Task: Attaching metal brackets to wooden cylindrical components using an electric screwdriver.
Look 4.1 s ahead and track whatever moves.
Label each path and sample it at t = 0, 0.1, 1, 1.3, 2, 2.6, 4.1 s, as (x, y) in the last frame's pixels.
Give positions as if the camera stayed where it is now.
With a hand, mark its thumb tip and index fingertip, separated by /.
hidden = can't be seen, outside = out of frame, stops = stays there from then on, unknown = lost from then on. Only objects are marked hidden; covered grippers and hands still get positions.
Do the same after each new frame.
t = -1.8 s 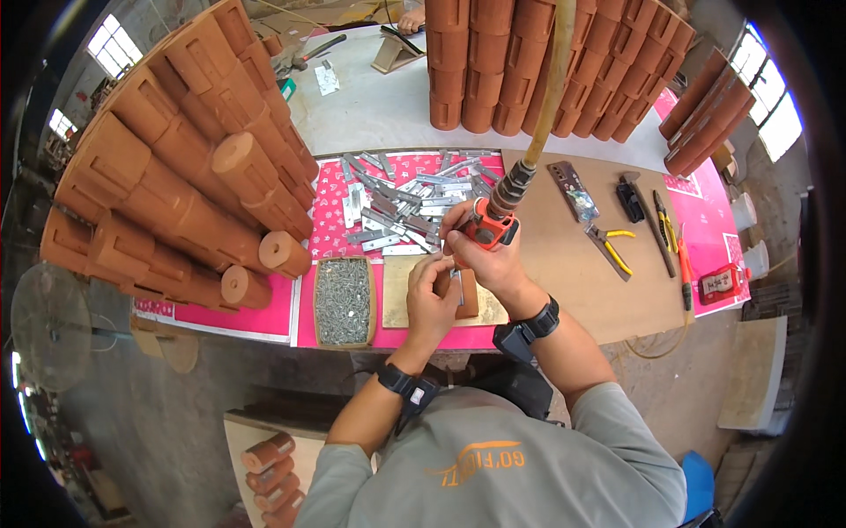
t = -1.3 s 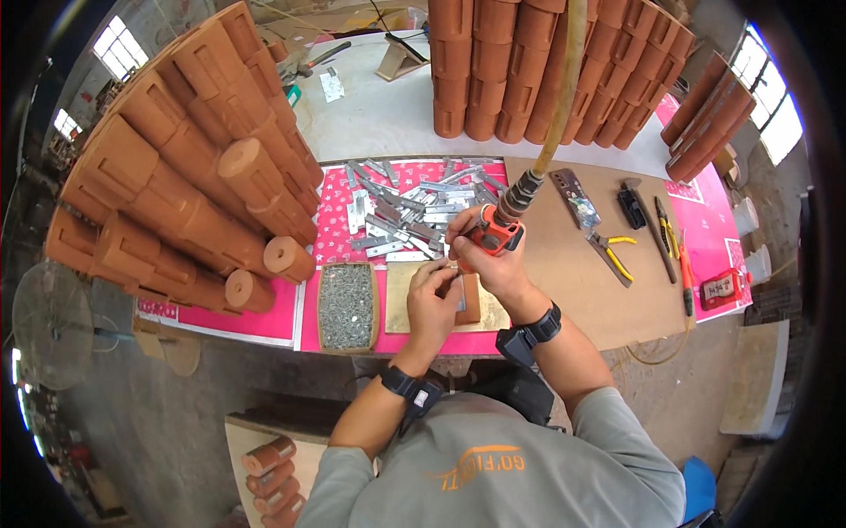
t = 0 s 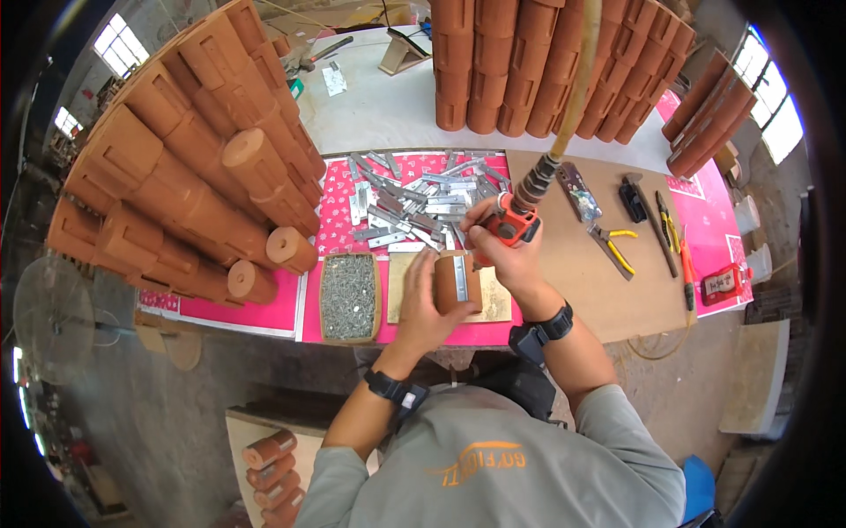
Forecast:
orange power screwdriver: (512, 223) (517, 229) (503, 242) (502, 239) (487, 242) (494, 242) (507, 235)
left hand: (466, 301)/(431, 255) (426, 292)/(403, 262) (357, 290)/(351, 285) (466, 315)/(463, 262) (451, 320)/(433, 256) (453, 324)/(431, 258) (329, 297)/(323, 298)
right hand: (471, 233)/(471, 220) (483, 236)/(483, 224) (481, 247)/(483, 236) (478, 243)/(483, 232) (468, 249)/(477, 237) (473, 248)/(478, 235) (480, 246)/(484, 234)

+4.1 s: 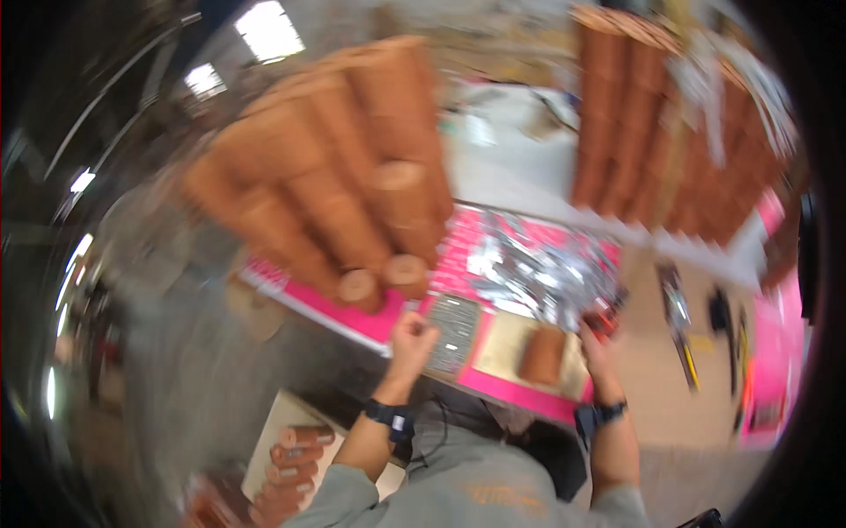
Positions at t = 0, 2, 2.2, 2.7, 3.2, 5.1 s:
orange power screwdriver: (601, 321) hidden (612, 300) (624, 298) (621, 306) hidden
left hand: (428, 329)/(423, 328) (425, 452)/(422, 452) (432, 463)/(424, 461) (392, 463)/(397, 464) (376, 462)/(375, 460) (390, 442)/(383, 439)
right hand: (575, 325)/(582, 314) (588, 294)/(591, 279) (592, 299)/(595, 287) (605, 295)/(605, 282) (599, 306)/(603, 296) unknown

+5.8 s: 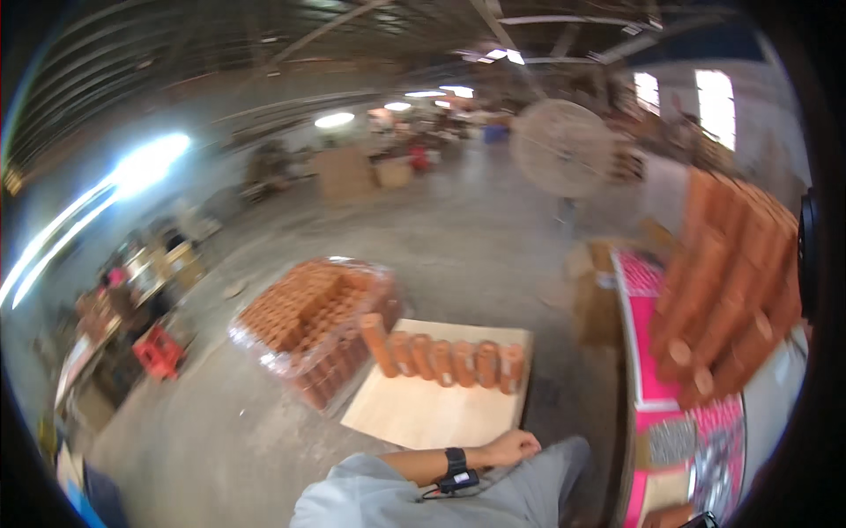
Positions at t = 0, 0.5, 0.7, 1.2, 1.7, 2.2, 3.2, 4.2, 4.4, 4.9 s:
left hand: (536, 448)/(536, 448) (570, 449)/(564, 457) (595, 457)/(587, 467) (656, 443)/(655, 446) (663, 509)/(698, 488) (639, 526)/(691, 504) (695, 493)/(702, 489) (571, 507)/(576, 509) (570, 500)/(575, 503) (575, 481)/(581, 479)

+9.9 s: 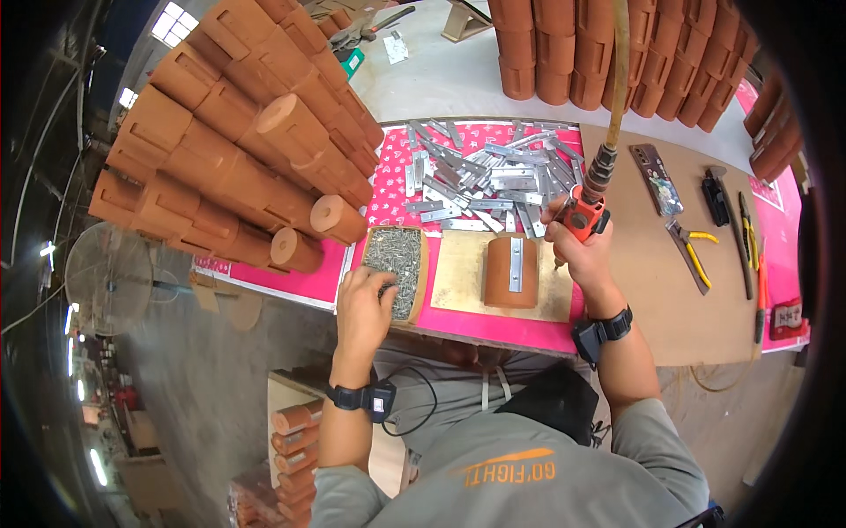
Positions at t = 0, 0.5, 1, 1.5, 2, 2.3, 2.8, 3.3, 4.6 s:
orange power screwdriver: (582, 216) (578, 218) (578, 219) (572, 219) (588, 218) (590, 242) (582, 261) (579, 266) (565, 215)
small silver screw: hidden hidden hidden (375, 284) (480, 315) (503, 318) (510, 324) (515, 321) (512, 279)
left hand: (393, 290)/(391, 278) (391, 286)/(385, 278) (392, 287)/(390, 279) (374, 290)/(375, 282) (475, 318)/(480, 301) (500, 322)/(504, 312) (507, 330)/(507, 324) (514, 327)/(509, 324) (537, 309)/(495, 247)
right hand: (551, 227)/(554, 209) (548, 228)/(550, 212) (548, 229)/(550, 211) (544, 230)/(547, 211) (553, 235)/(548, 202) (543, 274)/(539, 243) (529, 283)/(526, 261) (531, 286)/(525, 266) (526, 225)/(524, 207)

